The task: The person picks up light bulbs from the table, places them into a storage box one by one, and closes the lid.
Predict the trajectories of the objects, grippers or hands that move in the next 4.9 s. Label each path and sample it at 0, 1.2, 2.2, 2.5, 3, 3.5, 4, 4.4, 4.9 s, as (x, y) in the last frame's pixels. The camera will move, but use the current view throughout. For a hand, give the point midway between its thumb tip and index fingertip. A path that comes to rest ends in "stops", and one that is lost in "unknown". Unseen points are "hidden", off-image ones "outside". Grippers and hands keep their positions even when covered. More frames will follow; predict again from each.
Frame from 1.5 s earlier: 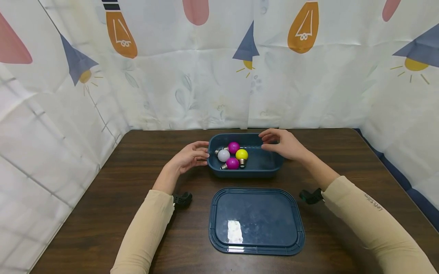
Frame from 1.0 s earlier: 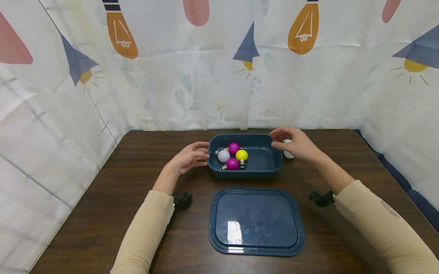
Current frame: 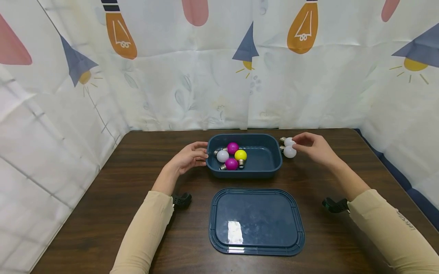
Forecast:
white light bulb: (289, 151) (289, 152) (292, 154) (293, 153) (295, 150) (293, 146) (290, 142) (284, 140) (271, 140)
right hand: (288, 143) (285, 150) (288, 152) (289, 152) (290, 148) (290, 144) (287, 140) (280, 138) (267, 138)

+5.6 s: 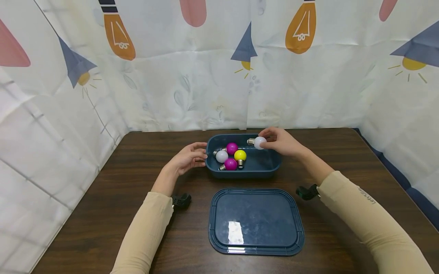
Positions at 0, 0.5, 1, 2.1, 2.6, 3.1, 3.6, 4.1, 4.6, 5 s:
white light bulb: (259, 142) (253, 145) (250, 147) (247, 149) stops
right hand: (254, 141) (249, 143) (245, 145) (242, 147) (243, 146) (256, 138) (274, 134) (284, 136) (284, 140) (279, 141)

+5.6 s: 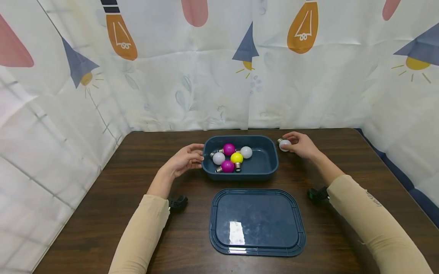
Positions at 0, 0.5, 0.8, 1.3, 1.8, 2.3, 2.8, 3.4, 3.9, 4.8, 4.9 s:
white light bulb: (284, 145) (285, 144) (286, 143) (287, 141) (287, 139) (284, 137) (280, 138) (274, 141) (268, 142) (259, 149) (259, 150)
right hand: (277, 142) (279, 142) (280, 141) (281, 139) (281, 137) (279, 136) (274, 136) (267, 139) (262, 142) (252, 149) (252, 150)

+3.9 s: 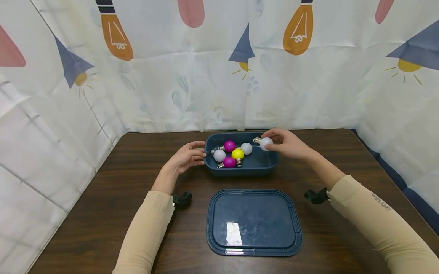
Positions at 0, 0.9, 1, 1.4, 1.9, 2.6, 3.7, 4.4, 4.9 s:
white light bulb: (265, 143) (256, 150) (256, 151) (254, 154) (255, 157) stops
left hand: (198, 148) (198, 147) (198, 147) (198, 147) (198, 147) (198, 150) (193, 161) (193, 171) (197, 178)
right hand: (258, 142) (249, 150) (249, 150) (248, 153) (248, 153) (257, 143) (282, 146) (286, 168) (287, 177)

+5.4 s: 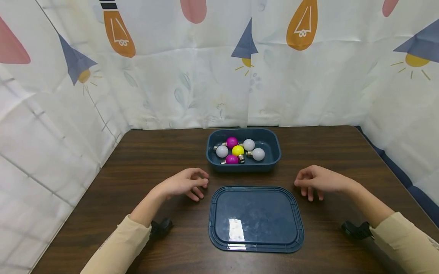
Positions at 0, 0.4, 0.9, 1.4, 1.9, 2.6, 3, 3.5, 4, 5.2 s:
dark blue box lid: (255, 218) (255, 218) (255, 218) (252, 209) (251, 203) (252, 196) (255, 189) (253, 178) (255, 169) (252, 156)
left hand: (200, 182) (204, 190) (207, 193) (206, 187) (206, 185) (204, 177) (204, 172) (201, 163) (202, 158) (201, 155)
right hand: (292, 187) (292, 194) (288, 195) (287, 191) (288, 190) (291, 182) (290, 173) (287, 164) (288, 156) (287, 146)

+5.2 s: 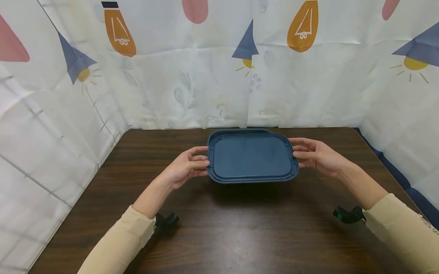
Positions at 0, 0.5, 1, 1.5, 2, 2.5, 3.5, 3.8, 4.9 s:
dark blue box lid: (252, 157) (251, 153) (250, 150) (249, 142) (250, 135) (252, 131) (256, 145) (254, 151) (255, 152)
left hand: (201, 155) (201, 151) (201, 147) (200, 139) (198, 135) (200, 136) (202, 144) (203, 151) (203, 149)
right hand: (287, 147) (287, 145) (287, 141) (287, 139) (288, 135) (289, 134) (288, 135) (287, 137) (287, 144)

